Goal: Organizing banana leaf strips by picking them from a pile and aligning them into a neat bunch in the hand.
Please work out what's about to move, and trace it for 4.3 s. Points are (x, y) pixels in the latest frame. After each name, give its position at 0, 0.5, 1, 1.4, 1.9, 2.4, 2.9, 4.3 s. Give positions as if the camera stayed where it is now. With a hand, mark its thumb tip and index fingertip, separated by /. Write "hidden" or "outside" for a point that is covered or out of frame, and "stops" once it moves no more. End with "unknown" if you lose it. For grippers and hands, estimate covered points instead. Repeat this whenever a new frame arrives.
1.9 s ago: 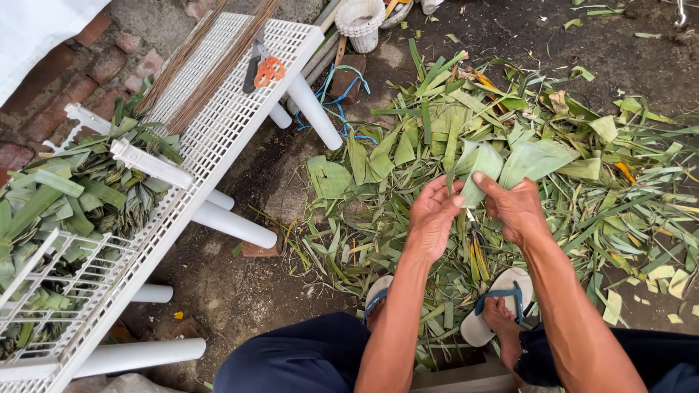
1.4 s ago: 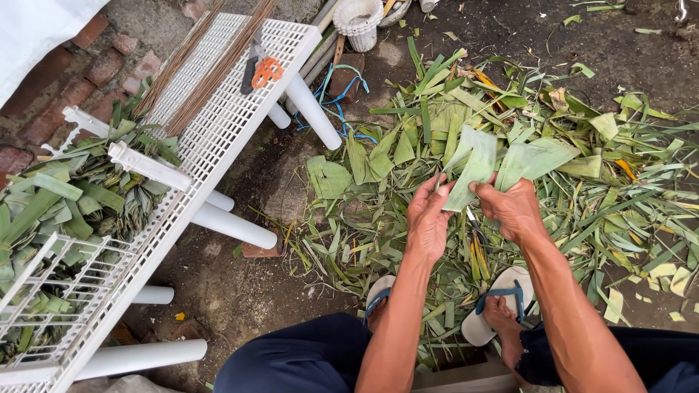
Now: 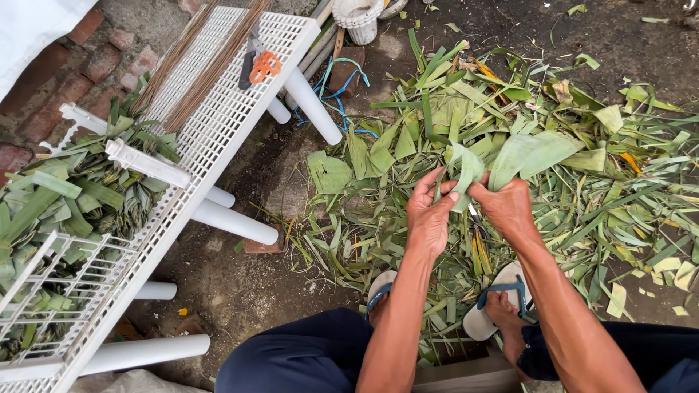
bunch of banana leaf strips: (506, 168) (523, 170) (522, 170) (617, 159) (492, 186) (516, 186) (520, 186) (506, 173)
small pale banana leaf piece: (464, 175) (467, 168) (470, 169) (496, 160) (447, 175) (448, 176) (444, 181) (455, 177)
left hand: (459, 197)/(441, 169) (453, 192)/(441, 170) (461, 193)/(446, 174) (445, 193)/(429, 170) (440, 189)/(432, 181) (444, 189)/(444, 183) (434, 194)/(447, 195) (438, 198)/(449, 198)
right hand: (469, 184)/(472, 190) (477, 173)/(480, 167) (480, 185)/(485, 186) (594, 132)/(597, 136) (464, 180)/(464, 187) (481, 173)/(484, 181) (484, 175)/(488, 180) (465, 178)/(465, 177)

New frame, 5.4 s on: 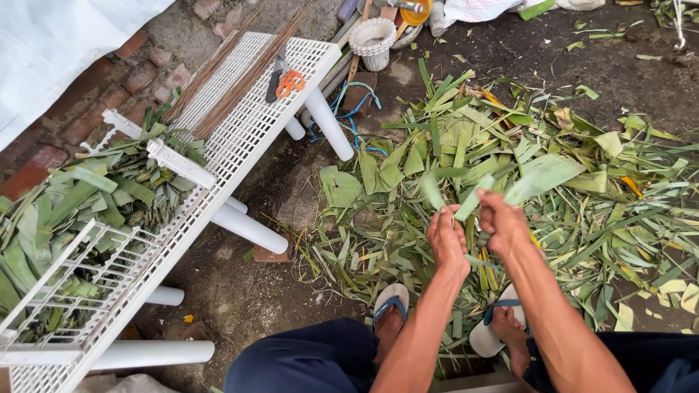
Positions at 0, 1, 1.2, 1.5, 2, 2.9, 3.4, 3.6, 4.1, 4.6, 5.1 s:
bunch of banana leaf strips: (517, 194) (483, 206) (486, 197) (600, 165) outside (588, 131) (574, 107) (570, 113) (566, 148) (554, 167) (562, 171)
ragged yellow-green banana leaf piece: (392, 165) (392, 165) (392, 165) (392, 165) (392, 165) (392, 165) (392, 165) (380, 157) (389, 153) (396, 161) (393, 163)
left hand: (443, 211)/(458, 208) (471, 218)/(480, 226) (477, 227)/(480, 229) (453, 215)/(462, 220) (444, 222)/(438, 212) (410, 193)/(397, 191) (375, 207)/(358, 209) (378, 199)/(364, 202) (395, 186)/(390, 187) (384, 175)/(380, 180) (397, 177)/(399, 182)
right hand: (478, 193)/(482, 203) (472, 190)/(465, 200) (467, 193)/(465, 197) (585, 151)/(583, 148) (698, 105)/(686, 93) (566, 115)/(557, 127) (558, 106)/(546, 114) (558, 115)/(547, 127) (551, 151)/(542, 158) (541, 163)/(533, 170) (556, 166)/(541, 171)

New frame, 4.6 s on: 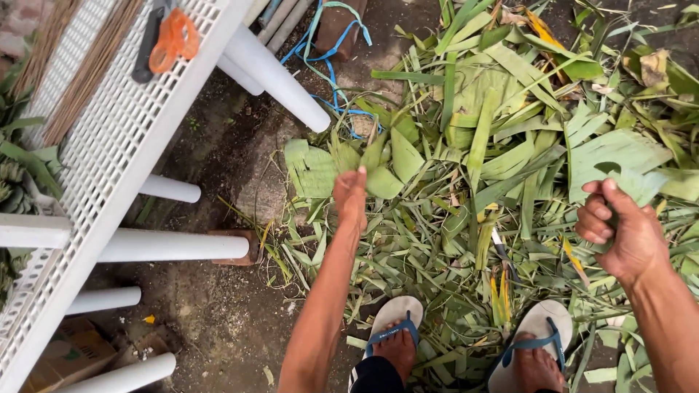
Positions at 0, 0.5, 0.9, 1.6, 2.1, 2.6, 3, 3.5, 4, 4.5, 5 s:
bunch of banana leaf strips: (627, 191) (637, 198) outside (591, 160) (643, 178) (606, 163) (577, 160) (567, 159) (589, 150) (587, 156) (582, 163)
wide banana leaf piece with split end: (606, 158) (606, 158) (606, 158) (606, 158) (606, 158) (560, 157) (491, 121) (456, 121) (471, 129) (479, 153) (436, 144)
ragged yellow-green banana leaf piece: (377, 164) (377, 153) (357, 138) (356, 158) stops
left hand: (363, 169)/(359, 174) (383, 169)/(386, 176) (320, 160)/(320, 157) (403, 155)/(403, 160) (451, 180)/(453, 175) (489, 180)/(514, 197) (464, 149)/(475, 143) (446, 137)/(467, 131) (458, 156)/(472, 163) (467, 181)/(465, 193) (430, 167)/(425, 182)
right hand: (605, 181)/(588, 190) (628, 186)/(602, 192) outside (572, 199)/(594, 197) (592, 179)/(593, 193) (571, 170)/(576, 170) (567, 144)/(551, 152) (583, 126)/(552, 135) (577, 136)/(550, 151) (533, 169)/(533, 167) unknown

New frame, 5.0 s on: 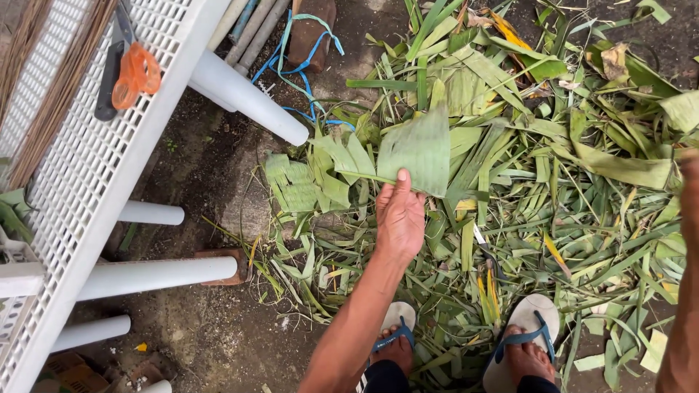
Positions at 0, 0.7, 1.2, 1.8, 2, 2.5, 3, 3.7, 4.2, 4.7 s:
bunch of banana leaf strips: (549, 165) (543, 175) (545, 174) (548, 170) (546, 169) (544, 169) (542, 170) (540, 173) stops
wide banana leaf piece with split end: (410, 155) (465, 167) (469, 166) (467, 170) (466, 170) (466, 170) (464, 169) (464, 170) stops
left hand: (406, 178)/(402, 192) (463, 194)/(457, 210) (468, 197)/(447, 211) (471, 199)/(468, 198) (471, 200)/(467, 203) (473, 202)/(461, 215) (477, 204)/(460, 223) (479, 205)/(453, 228) stops

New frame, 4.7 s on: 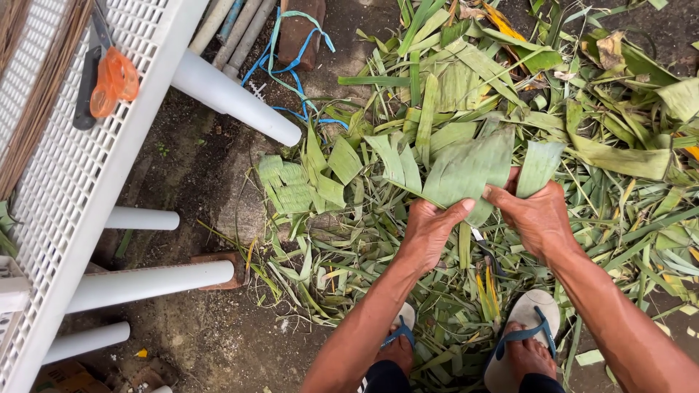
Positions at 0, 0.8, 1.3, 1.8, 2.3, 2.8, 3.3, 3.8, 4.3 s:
bunch of banana leaf strips: (537, 171) (674, 108) (529, 170) (534, 169) (568, 155) (534, 173) (521, 176) (524, 161) (523, 163)
wide banana leaf piece with split end: (460, 172) (432, 177) (434, 172) (448, 160) (413, 158) (434, 167) (434, 165) (452, 170) (455, 171)
left hand: (473, 207)/(451, 230) (464, 203)/(464, 198) (444, 188)/(454, 196) (456, 190)/(460, 193) (428, 186)/(431, 190) (451, 194)/(449, 194) (442, 189)/(446, 186) (453, 192)/(453, 190) (455, 196)/(454, 190)
right hand: (487, 191)/(498, 194) (633, 94)/(642, 105) (490, 167)/(492, 179) (492, 164)/(497, 170) (543, 146)/(544, 152) (507, 171)/(514, 173) (500, 165)/(479, 180) (481, 191)/(490, 194) (485, 196)/(491, 193)

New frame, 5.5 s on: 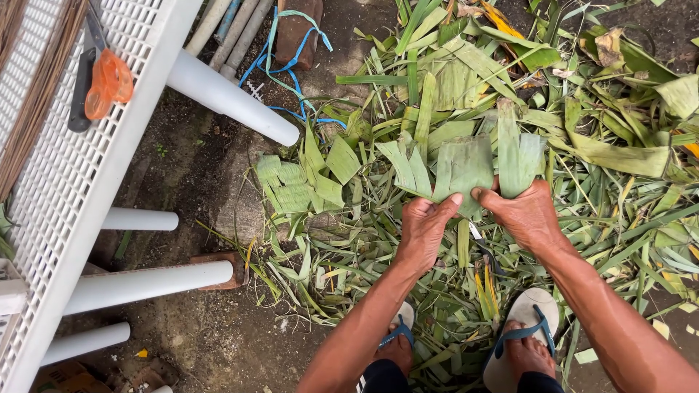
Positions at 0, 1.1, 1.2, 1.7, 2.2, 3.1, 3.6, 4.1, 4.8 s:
bunch of banana leaf strips: (518, 164) (547, 157) (605, 131) (509, 168) (519, 168) (608, 132) (532, 158) (533, 157) (518, 157)
wide banana leaf piece with split end: (454, 172) (474, 169) (475, 180) (441, 181) (433, 182) (418, 165) (451, 170) (451, 181) (459, 170)
left hand: (461, 202)/(459, 195) (473, 211)/(466, 214) (463, 210)/(451, 216) (456, 200)/(462, 197) (439, 197)/(455, 197) (427, 184)/(455, 181) (487, 202)/(472, 193) (495, 210)/(478, 201) (462, 198)/(471, 197)
right hand: (479, 195)/(485, 197) (501, 168)/(514, 164) (549, 137)/(563, 139) (489, 173)/(481, 188) (481, 177)/(484, 187) (566, 117)/(580, 134) (494, 171)/(501, 169) (500, 156)/(504, 160) (486, 176)/(491, 178)

